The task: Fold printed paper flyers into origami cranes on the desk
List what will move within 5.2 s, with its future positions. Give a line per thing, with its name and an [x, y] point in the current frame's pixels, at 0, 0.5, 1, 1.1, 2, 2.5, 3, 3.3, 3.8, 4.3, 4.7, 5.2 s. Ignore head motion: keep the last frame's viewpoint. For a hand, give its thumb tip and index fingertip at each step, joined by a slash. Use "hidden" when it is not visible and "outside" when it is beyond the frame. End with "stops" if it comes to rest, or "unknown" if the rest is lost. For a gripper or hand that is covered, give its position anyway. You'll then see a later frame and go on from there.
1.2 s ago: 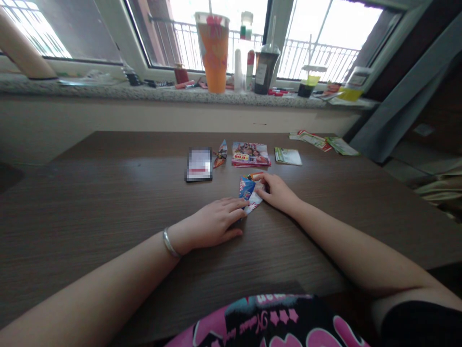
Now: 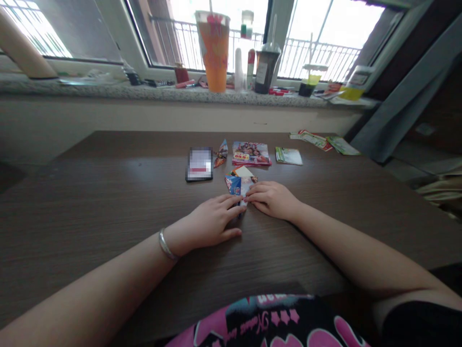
left hand: [243, 234]/[248, 209] [243, 234]/[247, 209] [242, 233]/[245, 211] [243, 233]/[245, 212] [241, 236]/[245, 216] [237, 234]/[243, 220] [235, 232]/[242, 224] [235, 233]/[241, 226] [237, 231]/[243, 223] [239, 231]/[245, 224] [239, 231]/[245, 225] [238, 218]/[245, 212]
right hand: [252, 203]/[245, 203] [253, 207]/[247, 205] [254, 209]/[246, 206] [254, 211]/[246, 207] [259, 194]/[252, 192] [259, 191]/[254, 189] [258, 189]/[256, 185] [255, 189]/[257, 185] [245, 210]/[253, 174] [247, 203]/[257, 172] [255, 189]/[258, 171] [251, 195]/[247, 179]

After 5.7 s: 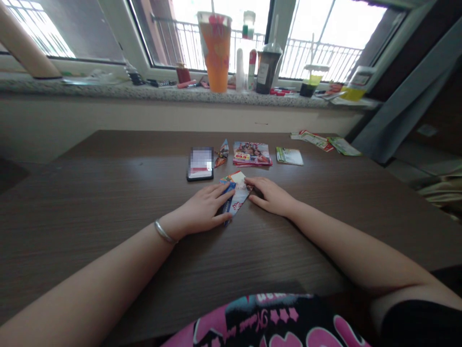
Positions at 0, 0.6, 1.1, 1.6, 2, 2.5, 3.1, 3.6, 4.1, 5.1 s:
colorful printed paper flyer: [237, 193] [237, 194] [237, 197] [238, 198] [238, 203] [237, 202] [239, 199] [238, 199] [238, 196] [239, 189]
left hand: [232, 216]/[234, 192] [230, 210]/[233, 193] [230, 209]/[231, 184] [230, 202]/[227, 180] [230, 209]/[230, 181] [223, 191]/[226, 186] [227, 205]/[235, 200] [211, 206]/[212, 203] [209, 203]/[209, 204] [209, 196]/[205, 200]
right hand: [250, 198]/[244, 181] [259, 180]/[253, 193] [251, 206]/[243, 193] [252, 210]/[242, 185] [256, 210]/[243, 200] [255, 208]/[246, 202] [256, 203]/[245, 202] [268, 202]/[257, 200] [268, 197]/[265, 200] [271, 196]/[269, 198]

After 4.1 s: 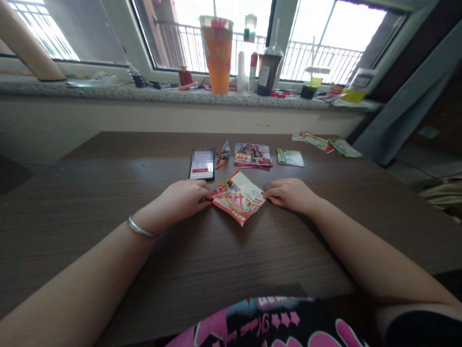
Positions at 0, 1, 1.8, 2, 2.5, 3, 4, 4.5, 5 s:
colorful printed paper flyer: [240, 197] [240, 190] [239, 189] [240, 186] [239, 187] [237, 192] [238, 191] [236, 187] [236, 187]
left hand: [210, 203]/[210, 204] [210, 197]/[206, 200] [221, 193]/[210, 195] [218, 191]/[212, 192] [220, 194]/[224, 194] [229, 216]/[237, 207] [235, 228]/[238, 209] [237, 218]/[232, 214] [237, 214]/[231, 215]
right hand: [269, 198]/[266, 200] [272, 197]/[270, 199] [259, 194]/[262, 190] [262, 192]/[263, 192] [262, 196]/[260, 198] [257, 205]/[252, 205] stops

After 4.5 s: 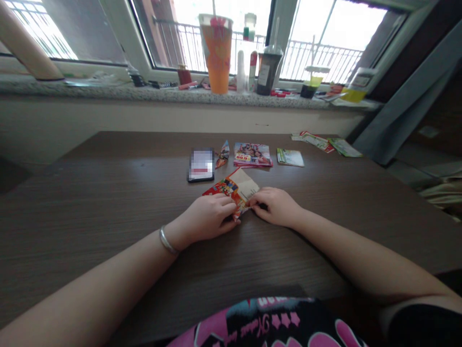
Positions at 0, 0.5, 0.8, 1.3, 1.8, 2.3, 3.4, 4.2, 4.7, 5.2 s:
left hand: [237, 222]/[232, 217] [238, 218]/[231, 218] [235, 208]/[230, 212] [233, 205]/[224, 211] [230, 204]/[221, 210] [229, 203]/[220, 207] [231, 207]/[234, 203] stops
right hand: [255, 207]/[252, 209] [254, 207]/[252, 209] [253, 210]/[249, 212] [253, 208]/[247, 208] [252, 208]/[247, 209] [252, 209]/[247, 209] [253, 204]/[247, 201] [253, 204]/[250, 202] [253, 203]/[249, 201] [255, 203]/[255, 202]

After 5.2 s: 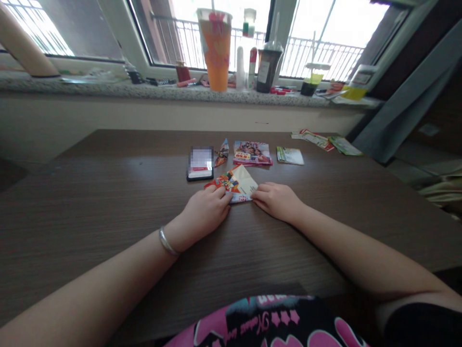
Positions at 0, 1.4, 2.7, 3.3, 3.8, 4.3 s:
left hand: [229, 205]/[232, 198] [237, 215]/[243, 200] stops
right hand: [253, 200]/[254, 200] [254, 201]/[253, 201] [253, 203]/[248, 203] [267, 197]/[261, 203] [277, 194]/[272, 200] [259, 200]/[254, 196]

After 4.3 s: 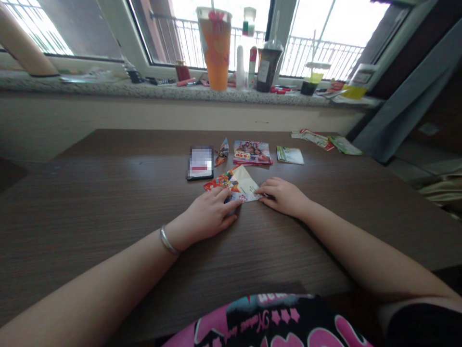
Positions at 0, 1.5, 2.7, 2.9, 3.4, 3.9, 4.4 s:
left hand: [236, 217]/[244, 202] [231, 193]/[226, 197] [231, 191]/[225, 196] [230, 192]/[226, 195] [231, 199]/[233, 201] [239, 213]/[246, 200] [242, 216]/[248, 201]
right hand: [261, 199]/[255, 196] [256, 198]/[255, 200] [251, 197]/[257, 199] stops

